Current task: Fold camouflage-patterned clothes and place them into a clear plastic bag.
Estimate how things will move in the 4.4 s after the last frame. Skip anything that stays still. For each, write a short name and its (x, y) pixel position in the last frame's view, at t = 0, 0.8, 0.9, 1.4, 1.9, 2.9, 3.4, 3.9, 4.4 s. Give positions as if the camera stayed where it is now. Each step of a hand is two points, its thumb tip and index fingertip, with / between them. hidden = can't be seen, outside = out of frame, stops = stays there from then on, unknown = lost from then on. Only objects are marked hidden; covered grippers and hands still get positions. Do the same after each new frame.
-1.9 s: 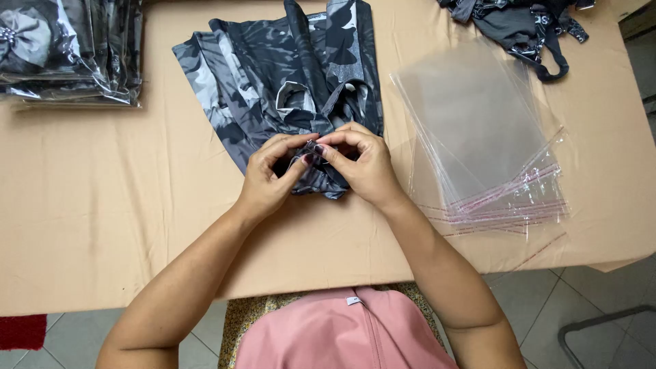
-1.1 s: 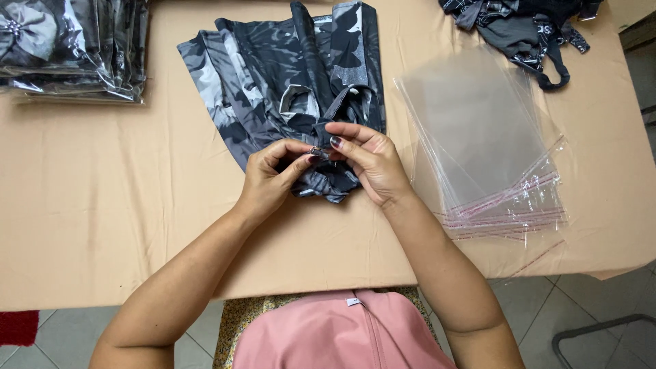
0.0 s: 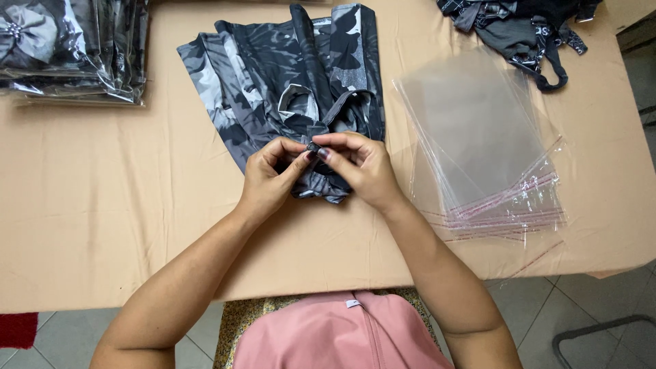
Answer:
left hand: (311, 156)/(309, 150) (312, 157)/(308, 152) (310, 157)/(307, 152) (307, 149)/(305, 142) (313, 154)/(310, 144) (313, 159)/(315, 145) (312, 158)/(316, 147) (316, 159)/(319, 151) (315, 159)/(323, 151)
right hand: (319, 155)/(315, 138) (320, 150)/(319, 148) (318, 154)/(318, 149) (331, 145)/(332, 136) (329, 153)/(337, 134) (321, 168)/(316, 156) (338, 145)/(333, 132) (328, 144)/(330, 136) (327, 145)/(326, 138)

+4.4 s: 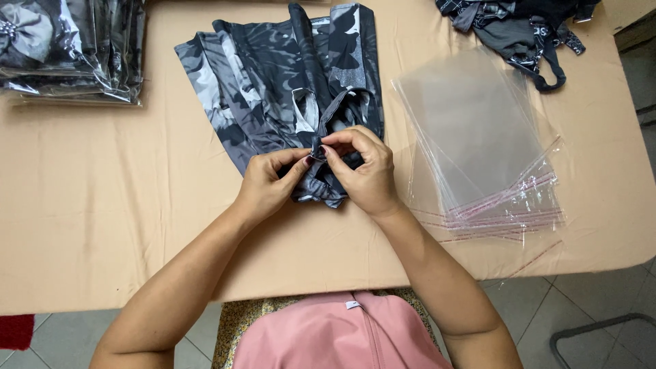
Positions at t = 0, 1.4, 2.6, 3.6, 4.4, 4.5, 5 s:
left hand: (313, 159)/(321, 151) (310, 154)/(314, 149) (306, 149)/(308, 151) (311, 159)/(309, 157) (308, 153)/(314, 140) (305, 154)/(312, 136) (313, 184)/(324, 160)
right hand: (326, 145)/(324, 138) (320, 151)/(317, 139) (313, 157)/(315, 149) (321, 157)/(325, 157) (314, 164)/(317, 155) (315, 163)/(316, 155) (391, 106)/(392, 94)

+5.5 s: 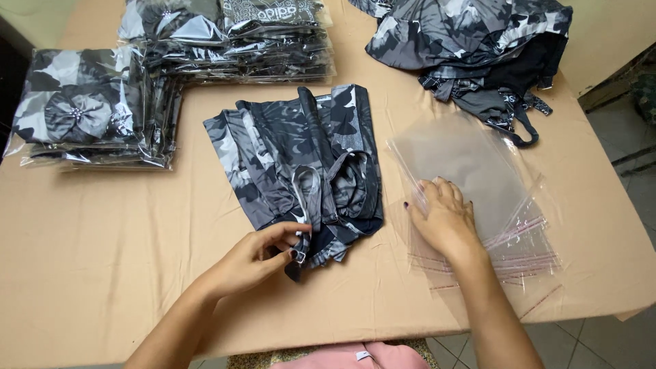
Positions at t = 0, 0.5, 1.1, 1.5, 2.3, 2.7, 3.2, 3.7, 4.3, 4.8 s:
gray camouflage dress with straps: (300, 169) (298, 169) (300, 173) (297, 169) (305, 184) (308, 179) (321, 173) (309, 179) (357, 117) (350, 200)
left hand: (290, 259)/(309, 230) (304, 278)/(318, 232) outside/(344, 345) outside/(347, 343) (266, 211)/(234, 206) (303, 196)/(287, 178) (308, 195)/(315, 174) (276, 188)/(250, 176) (232, 134)/(245, 132) (271, 255)/(269, 243)
right hand: (411, 206)/(422, 186) (362, 241)/(368, 217) (356, 226)/(371, 191) (365, 181)/(365, 151) (385, 211)/(363, 188) (368, 185)/(366, 173) (336, 188)/(338, 158) (396, 165)/(380, 154) (536, 123)/(511, 122) (433, 213)/(424, 203)

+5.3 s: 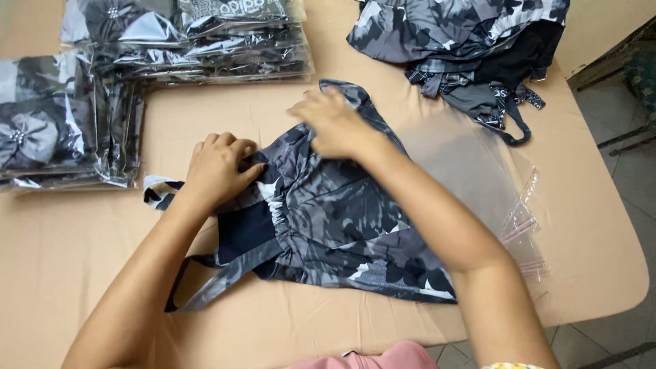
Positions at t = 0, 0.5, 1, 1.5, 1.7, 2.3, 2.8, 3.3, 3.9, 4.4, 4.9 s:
gray camouflage dress with straps: (333, 210) (331, 214) (317, 197) (315, 194) (315, 194) (317, 188) (320, 192) (319, 194) (320, 192) stops
left hand: (260, 167)/(251, 147) (238, 171)/(235, 159) (227, 160)/(220, 158) (223, 162)/(217, 161) (224, 162)/(216, 159) (270, 260)/(265, 230) (208, 289)/(207, 245) (118, 277)/(129, 245) (146, 305)/(130, 251) (152, 204)/(155, 184) (131, 186)/(129, 185)
right hand: (320, 138)/(291, 114) (354, 129)/(351, 115) (387, 96)/(393, 92) (372, 116)/(380, 117) (388, 123)/(397, 116) (365, 226)/(365, 201) (359, 264)/(370, 227) (352, 271)/(361, 238) stops

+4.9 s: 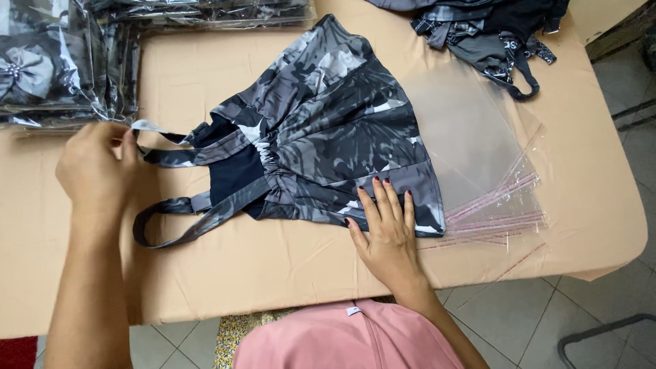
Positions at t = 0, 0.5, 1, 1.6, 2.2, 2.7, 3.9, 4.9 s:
gray camouflage dress with straps: (320, 145) (318, 143) (318, 142) (317, 143) (317, 143) (319, 145) (311, 149) (307, 152)
left hand: (128, 135)/(125, 135) (88, 126)/(86, 126) (101, 161)/(81, 127) (253, 224)/(263, 195) (269, 205)/(264, 193) (272, 161)/(257, 166) (265, 214)/(271, 202) (265, 219)/(266, 206)
right hand: (350, 221)/(358, 190) (349, 221)/(357, 188) (350, 220)/(358, 188) (350, 222)/(359, 189) (357, 231)/(363, 202) (359, 224)/(362, 207) (411, 239)/(407, 236) (359, 236)/(361, 187)

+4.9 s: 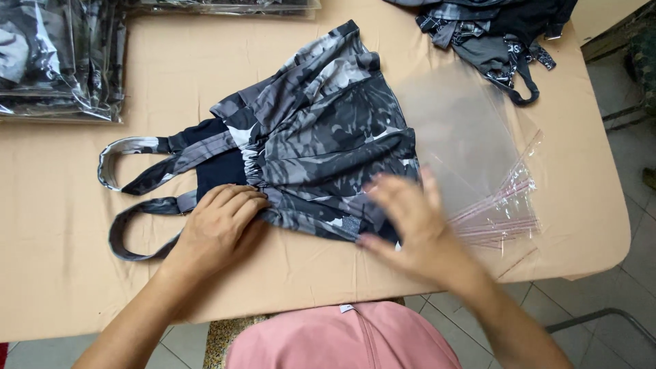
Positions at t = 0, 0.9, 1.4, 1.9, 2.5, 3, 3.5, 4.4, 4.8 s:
gray camouflage dress with straps: (310, 151) (307, 131) (304, 134) (305, 155) (304, 155) (305, 156) (305, 153) (314, 150) (312, 151)
left hand: (262, 219)/(264, 205) (250, 174)/(255, 172) (255, 181)/(255, 173) (171, 242)/(152, 195) (103, 235)/(103, 235) (137, 266)/(126, 236) (98, 204)/(93, 211) (172, 132)/(170, 116) (111, 179)/(98, 180)
right hand: (361, 240)/(365, 190) (412, 129)/(408, 117) (416, 130)/(411, 116) (404, 198)/(396, 190) (344, 205)/(342, 201) (329, 214)/(329, 208) (295, 205)/(291, 178) (307, 187)/(307, 160) (307, 187)/(310, 167)

